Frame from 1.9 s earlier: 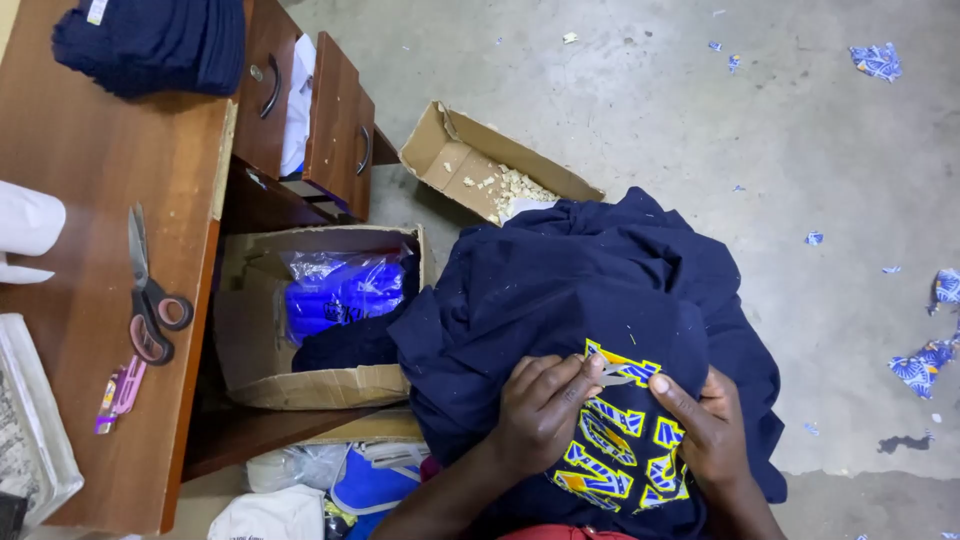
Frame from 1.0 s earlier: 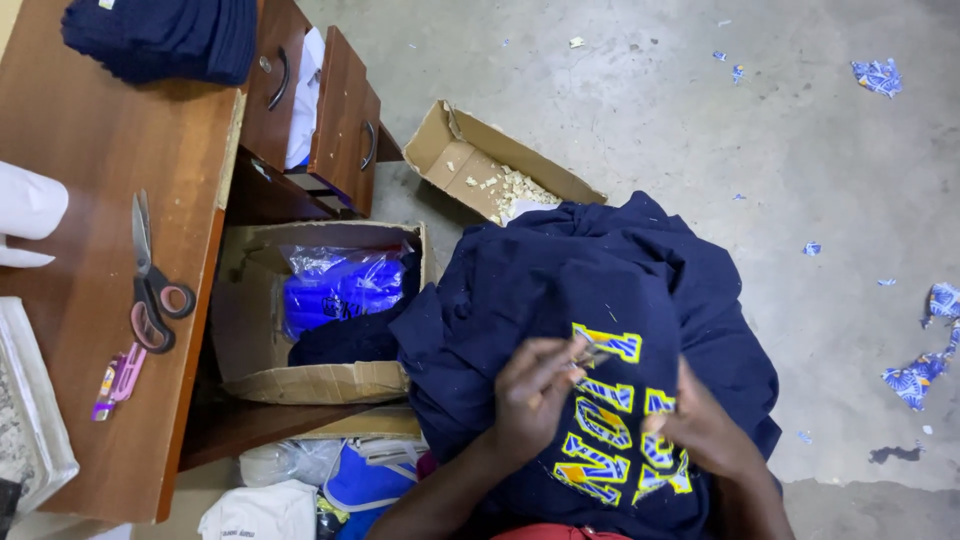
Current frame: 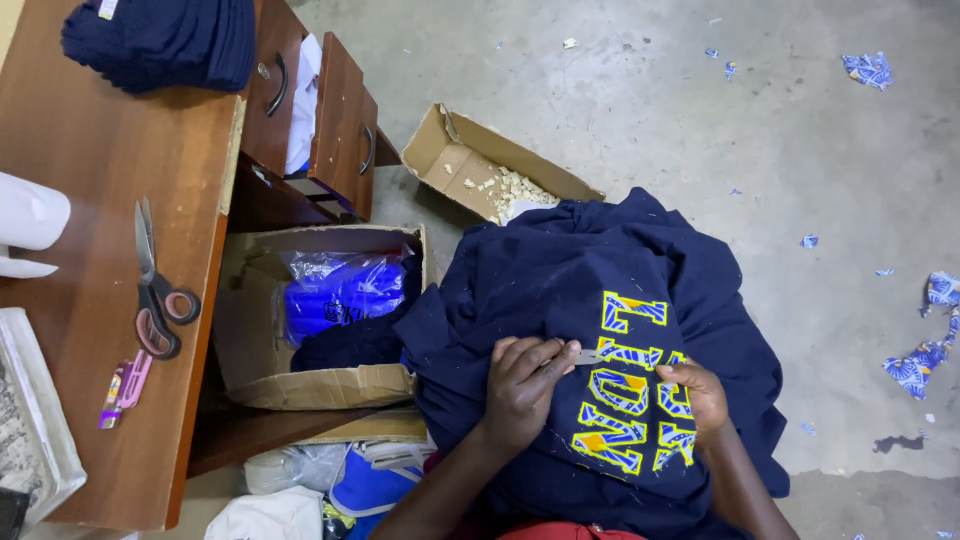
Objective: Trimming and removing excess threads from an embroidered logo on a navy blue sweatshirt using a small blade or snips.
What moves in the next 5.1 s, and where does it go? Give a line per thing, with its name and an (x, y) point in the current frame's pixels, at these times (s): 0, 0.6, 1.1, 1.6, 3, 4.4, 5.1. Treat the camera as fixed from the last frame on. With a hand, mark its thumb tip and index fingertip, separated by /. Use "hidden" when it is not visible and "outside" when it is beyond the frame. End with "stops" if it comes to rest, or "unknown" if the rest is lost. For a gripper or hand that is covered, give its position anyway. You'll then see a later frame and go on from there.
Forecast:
small thread snips with red handle: (579, 359) (586, 367) (601, 390) (601, 399) (604, 402) (539, 413) (567, 394)
left hand: (570, 364)/(578, 342) (572, 375)/(578, 355) (588, 400)/(600, 377) (594, 407)/(602, 383) (589, 413)/(607, 395) (573, 425)/(558, 382) (566, 421)/(594, 399)
right hand: (662, 367)/(638, 358) (661, 358)/(637, 348) (659, 350)/(643, 345) (654, 343)/(639, 348) (658, 376)/(653, 349) (696, 386)/(684, 378) (652, 388)/(635, 376)

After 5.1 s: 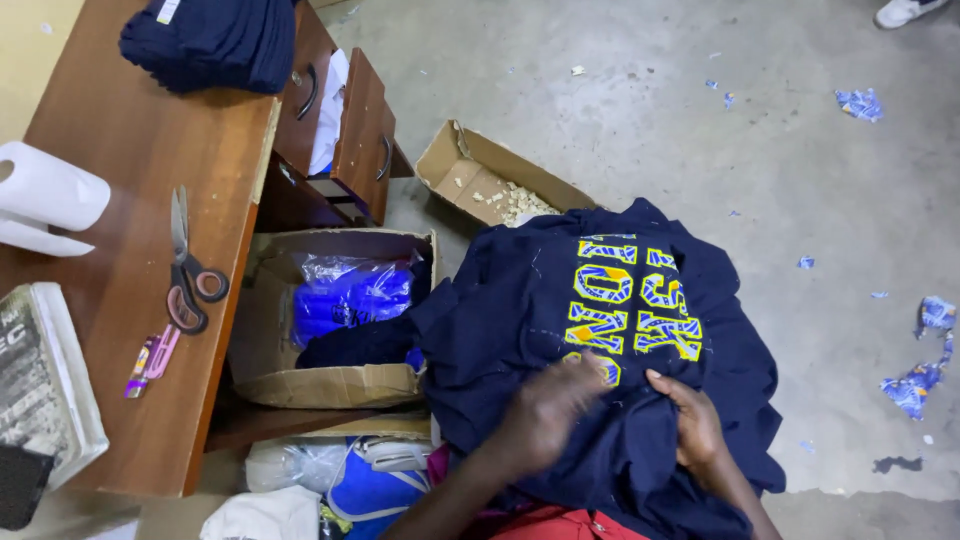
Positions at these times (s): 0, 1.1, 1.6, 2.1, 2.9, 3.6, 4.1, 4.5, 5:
small thread snips with red handle: (582, 378) (575, 373) (580, 383) (585, 393) (591, 381) (599, 387) (582, 369) (607, 397) (627, 439)
left hand: (581, 403)/(608, 381) (576, 378)/(592, 345) (551, 350)/(549, 326) (581, 410)/(578, 375) (585, 400)/(587, 362) (595, 403)/(601, 364) (584, 382)/(585, 342) (599, 415)/(613, 381) (614, 445)/(634, 428)
right hand: (659, 384)/(643, 374) (670, 386)/(650, 388) (667, 406)/(659, 384) (671, 376)/(638, 368) (677, 382)/(643, 370) (662, 401)/(657, 376) (653, 443)/(640, 400) (676, 405)/(668, 400) (613, 388)/(617, 390)

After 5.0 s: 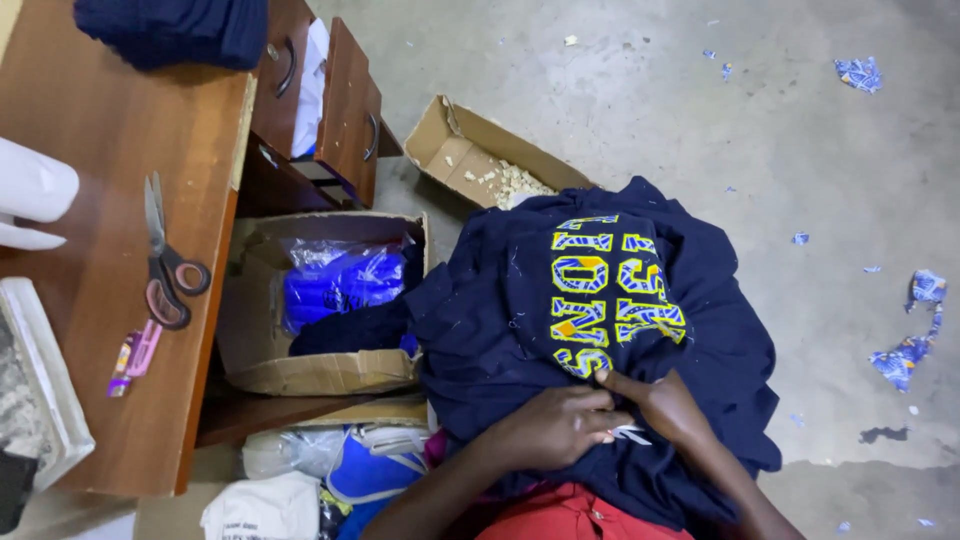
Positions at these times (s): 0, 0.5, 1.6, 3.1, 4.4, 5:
small thread snips with red handle: (619, 434) (568, 368) (568, 354) (588, 356) (591, 357) (583, 365)
left hand: (606, 440)/(627, 423) (557, 375)/(574, 357) (559, 363)/(573, 337) (586, 371)/(599, 342) (581, 371)/(595, 341) (575, 379)/(583, 345)
right hand: (605, 379)/(609, 381) (648, 367)/(633, 363) (638, 381)/(625, 372) (614, 414)/(615, 388) (630, 414)/(621, 403) (630, 386)/(626, 373)

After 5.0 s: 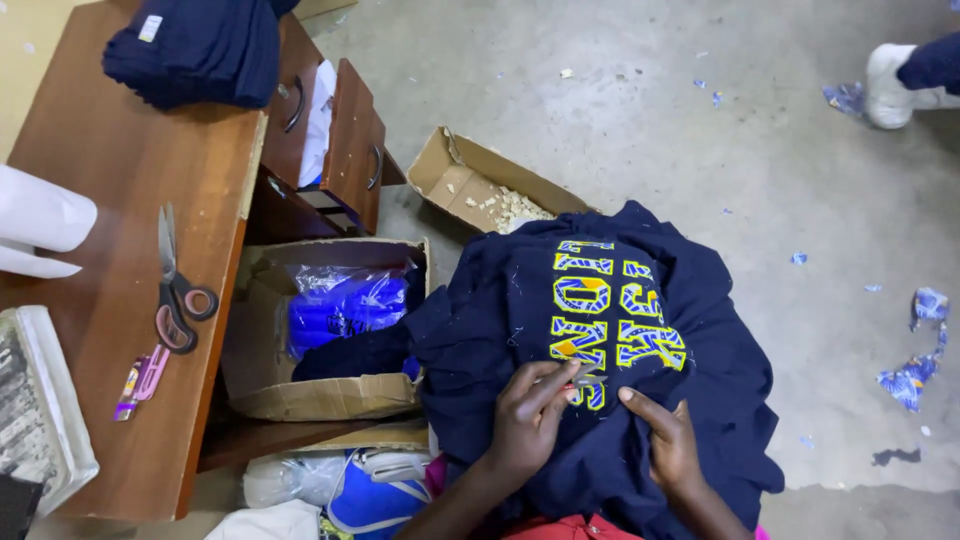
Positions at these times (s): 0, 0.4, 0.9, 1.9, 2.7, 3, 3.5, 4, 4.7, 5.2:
small thread snips with red handle: (578, 381) (586, 382) (589, 386) (592, 387) (596, 390) (593, 390) (594, 394) (588, 383) stops
left hand: (570, 396)/(576, 361) (579, 389)/(589, 365) (581, 394)/(590, 369) (582, 396)/(591, 371) (584, 400)/(594, 375) (586, 397)/(594, 371) (588, 398)/(597, 376) (581, 394)/(586, 364) (577, 389)/(587, 365) (581, 394)/(595, 370)
right hand: (628, 401)/(623, 388) (620, 410)/(626, 366) (615, 411)/(622, 375) (625, 412)/(635, 368) (622, 413)/(630, 381) (622, 416)/(630, 383) (617, 421)/(622, 390) (620, 439)/(617, 413) (620, 442)/(614, 422) (616, 438)/(618, 404)

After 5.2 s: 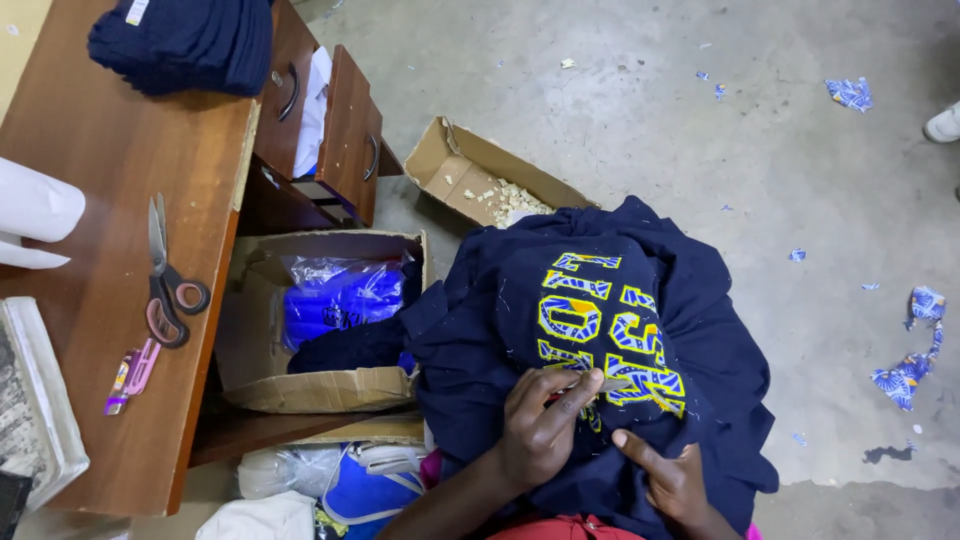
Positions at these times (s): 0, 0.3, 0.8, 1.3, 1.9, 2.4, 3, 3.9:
small thread snips with red handle: (598, 387) (596, 386) (627, 435) (606, 380) stops
left hand: (585, 396)/(600, 373) (584, 393)/(595, 366) (623, 448)/(637, 412) (596, 390)/(607, 353) (589, 390)/(603, 361) (590, 388)/(602, 362) stops
right hand: (618, 441)/(620, 406) (621, 446)/(622, 401) (679, 404)/(674, 370) (677, 425)/(669, 400) (674, 434)/(663, 387) (680, 437)/(674, 396) (682, 442)/(676, 426) (684, 438)/(682, 410)

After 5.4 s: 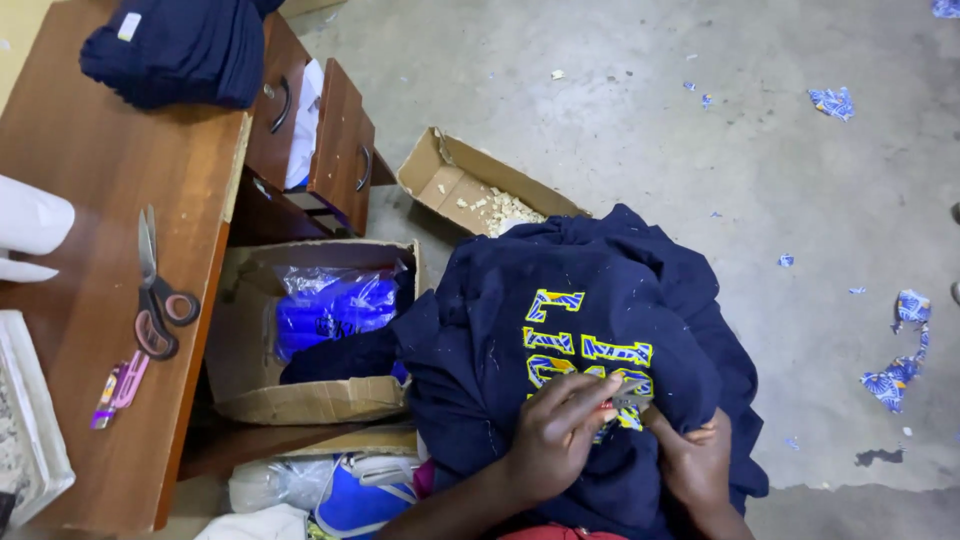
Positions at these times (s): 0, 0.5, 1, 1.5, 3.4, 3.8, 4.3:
navy sweatshirt with embroidered logo: (582, 375) (584, 380) (579, 380) (579, 377) hidden (652, 400) (653, 404)
small thread snips with red handle: (619, 397) (606, 391) (595, 392) (605, 398) (591, 352) (429, 286) hidden
left hand: (608, 414)/(618, 378) (597, 407)/(601, 374) (584, 404)/(593, 379) (596, 411)/(600, 381) (582, 371)/(595, 339) (442, 282)/(448, 276) (447, 293)/(449, 294)
right hand: (649, 413)/(653, 390) (644, 436)/(634, 391) (633, 434)/(627, 394) (630, 426)/(630, 394) unknown

